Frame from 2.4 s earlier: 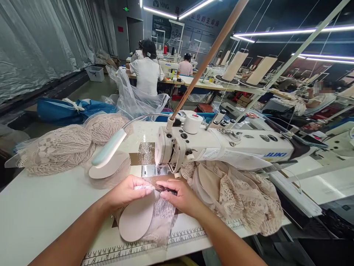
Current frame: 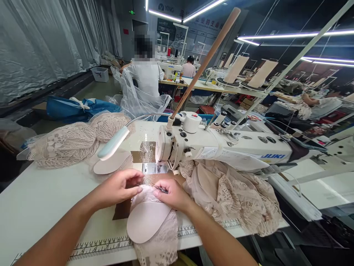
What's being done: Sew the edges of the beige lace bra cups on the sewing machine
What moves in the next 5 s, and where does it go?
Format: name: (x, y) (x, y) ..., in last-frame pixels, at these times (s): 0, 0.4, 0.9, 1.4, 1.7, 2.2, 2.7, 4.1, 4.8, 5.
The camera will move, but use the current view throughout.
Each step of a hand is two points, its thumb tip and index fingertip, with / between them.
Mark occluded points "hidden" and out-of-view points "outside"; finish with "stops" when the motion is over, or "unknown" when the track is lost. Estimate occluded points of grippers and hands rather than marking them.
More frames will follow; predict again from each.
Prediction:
metal thread snips: (160, 189) (161, 193) (161, 186) (158, 193) (161, 190) (165, 191) (150, 187) (150, 187) (151, 188) (152, 185)
beige lace bra cup: (152, 222) (151, 226) (152, 227) (150, 226) (150, 224) (169, 225) stops
beige lace bra cup: (112, 164) (112, 164) (112, 164) (112, 164) (112, 164) (120, 199) (121, 211) (127, 215) (124, 213) (125, 211)
left hand: (142, 189)/(144, 182) (151, 195)/(148, 199) (153, 196)/(150, 202) (153, 194)/(141, 204) (136, 179)/(134, 176) (136, 172)/(130, 179) (140, 193)/(144, 178) (146, 191)/(138, 198) (138, 191)/(137, 190) (142, 187)/(138, 193)
right hand: (154, 193)/(155, 196) (153, 198)/(153, 198) (162, 190)/(157, 186) (153, 196)/(151, 196) (154, 195)/(153, 185) (160, 194)/(157, 192) (144, 189)/(151, 196) (144, 190)/(144, 180) (144, 189)/(144, 194) (146, 186)/(143, 185)

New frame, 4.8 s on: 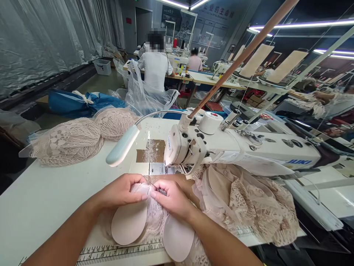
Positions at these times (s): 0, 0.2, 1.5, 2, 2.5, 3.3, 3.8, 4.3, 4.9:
metal thread snips: (160, 191) (161, 189) (158, 192) (165, 181) (197, 209) hidden hidden (219, 190) hidden
beige lace bra cup: (181, 239) (181, 239) (181, 239) (181, 239) (181, 233) (111, 108) (113, 120) stops
beige lace bra cup: (133, 219) (133, 216) (135, 222) (136, 221) (129, 227) (45, 123) (71, 139) stops
left hand: (147, 195)/(145, 193) (151, 192)/(147, 196) (155, 196)/(142, 199) (151, 185)/(149, 193) (139, 204)/(142, 195) (31, 125)/(36, 123) unknown
right hand: (153, 193)/(153, 198) (155, 190)/(152, 188) (153, 196)/(152, 190) (163, 188)/(163, 183) (193, 211)/(198, 220) (108, 129)/(99, 116) unknown

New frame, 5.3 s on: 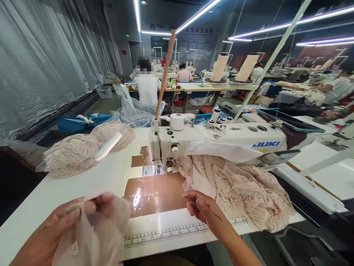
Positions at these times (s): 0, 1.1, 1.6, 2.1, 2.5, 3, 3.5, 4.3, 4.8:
metal thread snips: hidden (174, 191) (187, 189) stops
beige lace bra cup: (170, 186) (118, 192) (127, 189) (82, 191) stops
beige lace bra cup: (158, 238) (98, 262) (150, 243) (245, 195) (272, 200) outside outside (150, 237) (145, 237)
right hand: (196, 199)/(182, 199) (168, 192)/(166, 190) (156, 242)/(147, 231) (245, 202)/(252, 185) (288, 208)/(292, 197) outside outside (158, 223)/(149, 228) (160, 210)/(156, 216)

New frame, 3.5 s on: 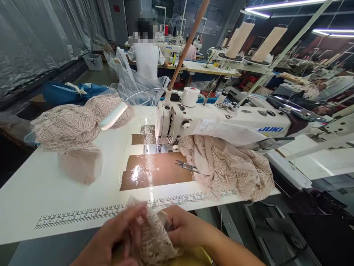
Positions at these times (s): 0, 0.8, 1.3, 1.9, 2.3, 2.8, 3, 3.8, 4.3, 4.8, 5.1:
beige lace bra cup: (150, 235) (156, 203) (151, 202) (153, 200) (153, 204) (148, 188) (148, 187) (145, 208) (146, 208) (151, 205) (141, 189)
left hand: (139, 251)/(142, 201) (144, 195)/(144, 211) (140, 184)/(131, 202) (143, 183)/(132, 202) (143, 180)/(133, 200) (148, 190)/(155, 179) (141, 201)/(150, 204) (142, 208)/(148, 195) (147, 192)/(146, 202) (152, 191)/(150, 199) (134, 170)/(130, 175)
right hand: (157, 248)/(163, 243) (164, 193)/(154, 196) (165, 182)/(159, 187) (167, 185)/(167, 193) (160, 190)/(162, 197) (157, 183)/(157, 189) (168, 170)/(169, 176) (151, 192)/(152, 196) (151, 191)/(151, 192) (153, 190)/(156, 193) (164, 174)/(163, 173)

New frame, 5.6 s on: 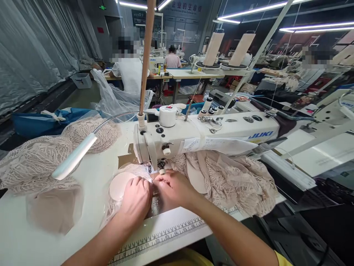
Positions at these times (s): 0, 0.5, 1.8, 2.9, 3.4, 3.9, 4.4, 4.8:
beige lace bra cup: (54, 210) (54, 210) (54, 210) (64, 248) (131, 259) (149, 234) (270, 213) (140, 236)
beige lace bra cup: (126, 192) (131, 193) (128, 175) (110, 193) (110, 193) (110, 193) (58, 215) (51, 217)
left hand: (148, 184)/(148, 192) (147, 189)/(151, 189) (143, 177)/(145, 168) (53, 257)/(56, 252) (129, 248)/(136, 239) (138, 222)/(142, 225) (84, 228)/(79, 202) (103, 244)/(112, 227)
right hand: (161, 182)/(155, 187) (156, 186)/(154, 187) (159, 182)/(150, 176) outside/(99, 250) (140, 256)/(134, 237) (151, 224)/(148, 224) (238, 225)/(232, 218) (168, 239)/(166, 241)

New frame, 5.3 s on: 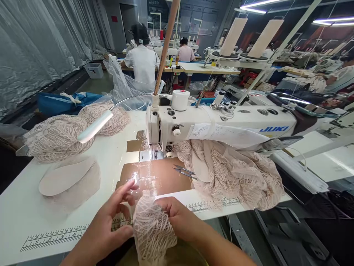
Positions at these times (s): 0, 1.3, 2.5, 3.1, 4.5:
beige lace bra cup: (153, 229) (159, 198) (153, 216) (117, 159) (135, 160)
left hand: (132, 223)/(135, 185) (121, 223)/(122, 216) (153, 193)/(149, 203) (128, 160)/(125, 167) (153, 163)/(155, 164)
right hand: (151, 234)/(155, 231) (165, 193)/(165, 189) (156, 194)/(162, 197) (172, 172)/(170, 175) (164, 167)/(156, 161)

